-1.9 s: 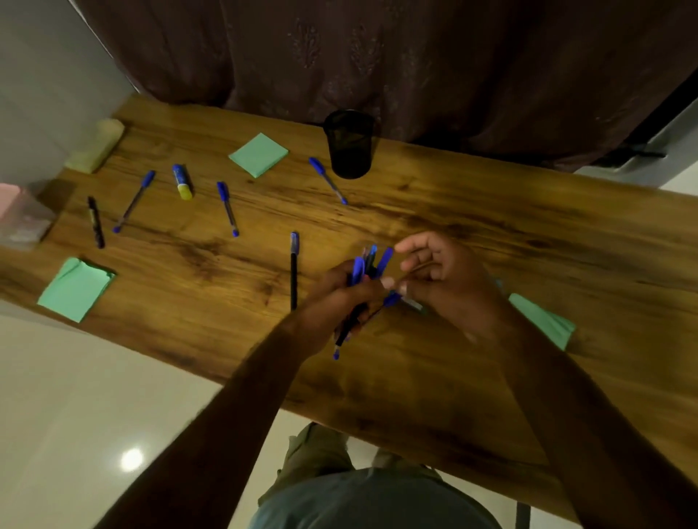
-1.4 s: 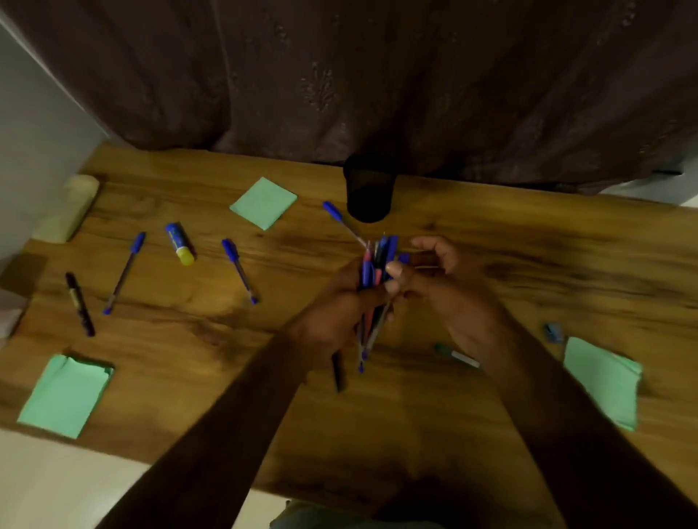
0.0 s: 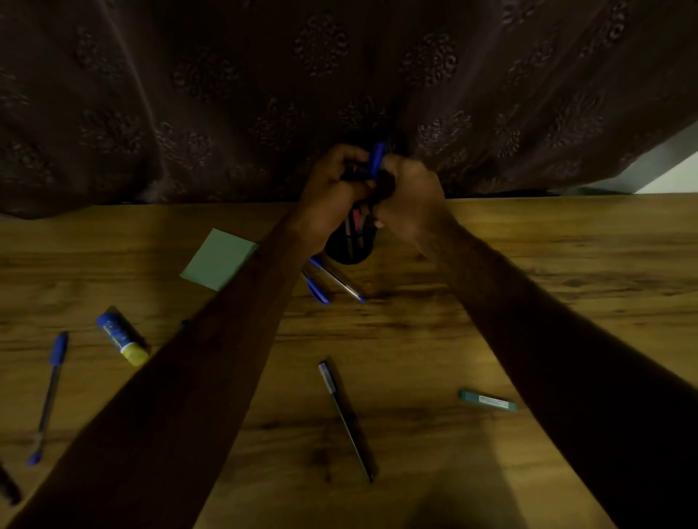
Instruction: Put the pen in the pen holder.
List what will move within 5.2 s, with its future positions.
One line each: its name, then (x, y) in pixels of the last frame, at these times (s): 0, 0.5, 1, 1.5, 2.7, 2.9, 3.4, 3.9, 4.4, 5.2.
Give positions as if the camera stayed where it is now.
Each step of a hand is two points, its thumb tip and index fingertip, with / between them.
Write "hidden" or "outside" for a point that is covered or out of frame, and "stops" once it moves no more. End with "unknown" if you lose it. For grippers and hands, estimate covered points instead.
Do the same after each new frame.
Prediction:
bunch of pens and pencils: (362, 194) (345, 218) stops
blue-capped ballpoint pen: (337, 279) (337, 279) (337, 279) (336, 272) (259, 315) (255, 340) (238, 405) (134, 465) hidden hidden
blue-capped ballpoint pen: (309, 281) (309, 281) (309, 281) (298, 277) (251, 326) (243, 359) hidden hidden hidden hidden
black pen with silver cap: (346, 420) (346, 420) (346, 420) (346, 420) (357, 406) (335, 390) (229, 406) (118, 472) (71, 456) hidden
blue-capped ballpoint pen: (214, 366) (214, 366) (214, 366) (214, 366) (214, 366) (214, 366) (214, 366) (206, 347) (76, 449) hidden
blue-capped ballpoint pen: (49, 398) (49, 398) (49, 398) (49, 398) (49, 398) (49, 398) (49, 398) (49, 398) (49, 398) (28, 374)
bunch of blue pens: hidden hidden hidden hidden hidden hidden (232, 407) (122, 471) (75, 449) (50, 390)
left hand: (377, 183)/(371, 164) (317, 183)/(322, 160) (305, 299)/(303, 284) (305, 299)/(311, 274) (271, 286)/(277, 282) (268, 315)/(267, 309) (231, 351)/(255, 369) (137, 425)/(131, 429) (76, 404)/(73, 410) (30, 403)/(2, 377)
right hand: (371, 202)/(360, 166) (407, 224)/(395, 203) (344, 289)/(356, 282) (363, 290)/(363, 288) (338, 383)/(337, 363) (322, 365)/(322, 352) (242, 360)/(226, 355) (215, 363)/(215, 352) (88, 460)/(73, 458) (155, 436)/(139, 442)

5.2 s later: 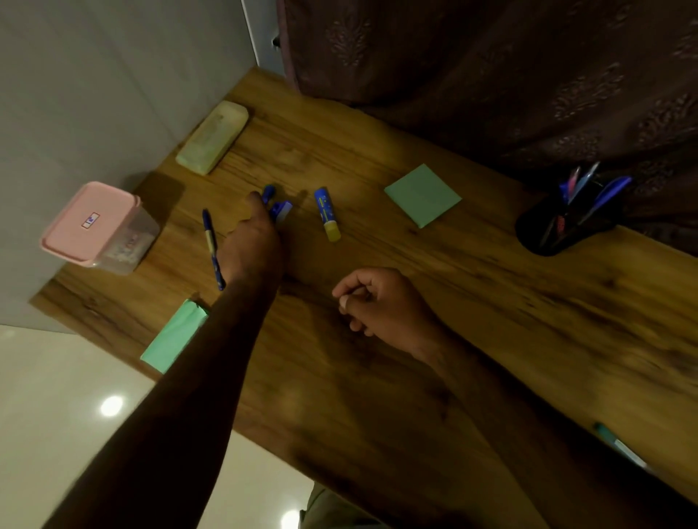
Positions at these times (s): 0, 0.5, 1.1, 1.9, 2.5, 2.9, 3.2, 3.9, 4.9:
black pen with silver cap: hidden hidden hidden (321, 231) (554, 228) hidden hidden hidden hidden
blue-capped ballpoint pen: (262, 205) (255, 222) hidden hidden hidden hidden hidden hidden hidden
dark pen with gold band: (213, 248) (213, 248) (227, 263) (370, 225) (575, 235) (696, 154) (664, 163) hidden hidden
bunch of blue pens: (275, 224) (261, 232) (214, 269) (323, 223) (537, 222) (639, 152) (618, 160) (582, 179) (591, 194)
left hand: (263, 226)/(254, 197) (272, 220)/(250, 216) (216, 259)/(211, 260) (356, 189)/(344, 187) (623, 202)/(613, 225) outside/(680, 169) (645, 165)/(646, 149) (595, 187)/(628, 125) (581, 209)/(613, 155)
right hand: (344, 298)/(334, 294) (323, 291)/(312, 289) (234, 273)/(229, 261) (385, 235)/(376, 232) (526, 262)/(529, 221) (634, 186)/(632, 157) (612, 180)/(609, 172) (595, 202)/(610, 177) (610, 216)/(660, 159)

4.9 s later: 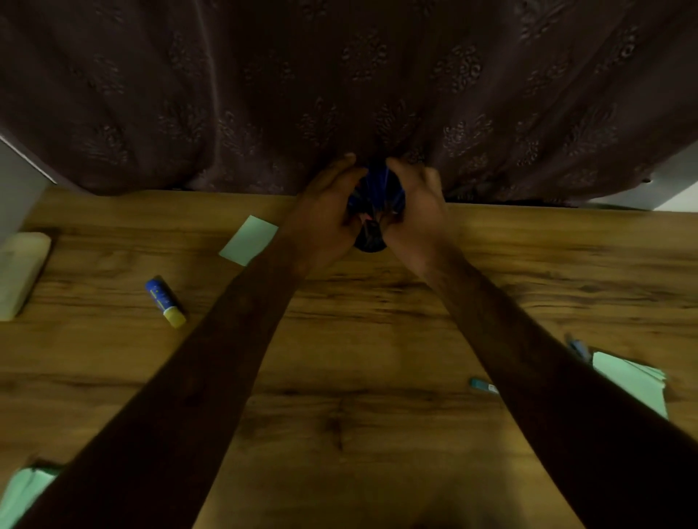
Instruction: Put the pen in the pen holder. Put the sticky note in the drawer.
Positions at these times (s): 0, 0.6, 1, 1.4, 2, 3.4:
wooden drawer: hidden hidden (223, 509) (223, 509) (223, 509) (207, 513)
left hand: (359, 214)/(361, 164) (349, 299)/(357, 243) (326, 470)/(326, 401) outside outside outside
right hand: (383, 211)/(392, 155) (364, 304)/(366, 240) (333, 456)/(324, 389) outside outside outside

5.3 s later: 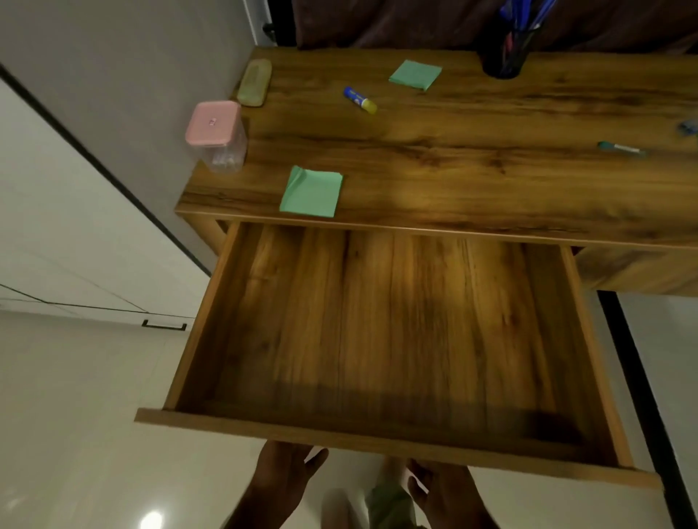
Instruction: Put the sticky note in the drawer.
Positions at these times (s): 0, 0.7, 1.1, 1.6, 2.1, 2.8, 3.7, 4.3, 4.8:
green sticky note pad with fanned corner: outside outside outside outside outside outside outside outside (677, 127)
left hand: (298, 423)/(310, 406) (309, 449)/(313, 435) (304, 473)/(313, 465) (352, 500)/(375, 493) outside/(681, 477) outside outside outside (691, 112)/(690, 92)
right hand: (414, 458)/(418, 461) (413, 467)/(413, 458) (413, 491)/(415, 475) (500, 510)/(473, 486) outside outside outside outside outside/(692, 87)

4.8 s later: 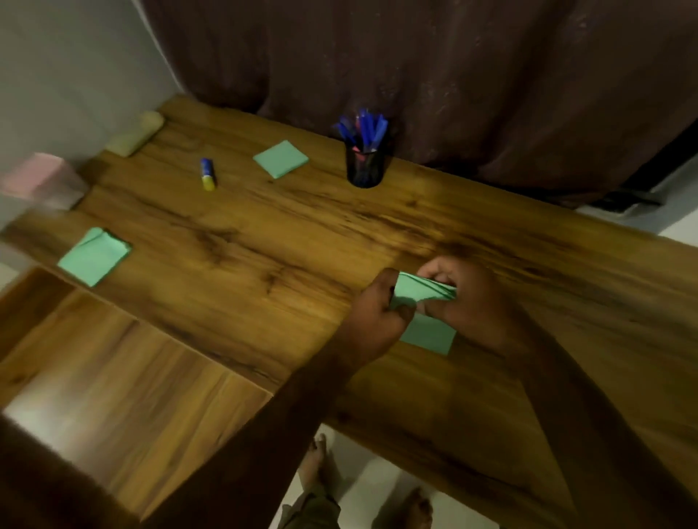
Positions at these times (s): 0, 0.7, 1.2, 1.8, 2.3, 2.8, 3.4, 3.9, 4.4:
green sticky note pad with fanned corner: (425, 312) (134, 271) (83, 283) (98, 324) (106, 415) (94, 433) (87, 457) (154, 507) outside
creased green sticky note pad: (95, 256) (95, 256) (91, 248) (115, 323) (122, 405) (132, 401) (134, 420) (183, 434) (165, 447)
left hand: (411, 307)/(414, 286) (107, 264)/(106, 253) (51, 275)/(57, 271) (79, 327)/(97, 317) (85, 411)/(95, 406) (80, 401)/(90, 401) (87, 434)/(103, 423) (159, 476)/(173, 452) (163, 520)/(176, 482)
right hand: (417, 308)/(416, 282) (153, 260)/(157, 242) (121, 256)/(121, 241) (129, 292)/(117, 292) (154, 378)/(142, 372) (151, 399)/(157, 384) (128, 414)/(141, 404) (196, 414)/(216, 395) (182, 428)/(203, 407)

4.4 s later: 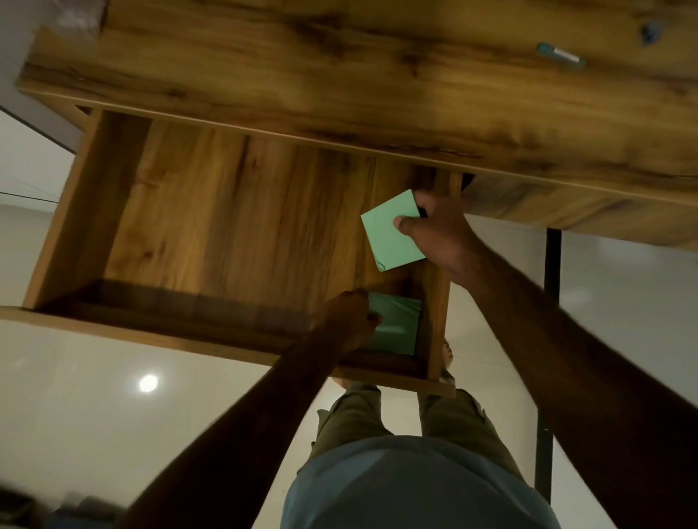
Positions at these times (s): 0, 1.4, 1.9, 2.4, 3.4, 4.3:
creased green sticky note pad: (395, 230) (387, 259) (401, 270) stops
left hand: (380, 311)/(365, 290) (384, 241)/(384, 231) (401, 250)/(397, 234) (379, 206)/(377, 192) outside outside
right hand: (396, 215)/(398, 199) (421, 234)/(410, 204) (422, 224)/(410, 199) (420, 183)/(404, 164) outside outside

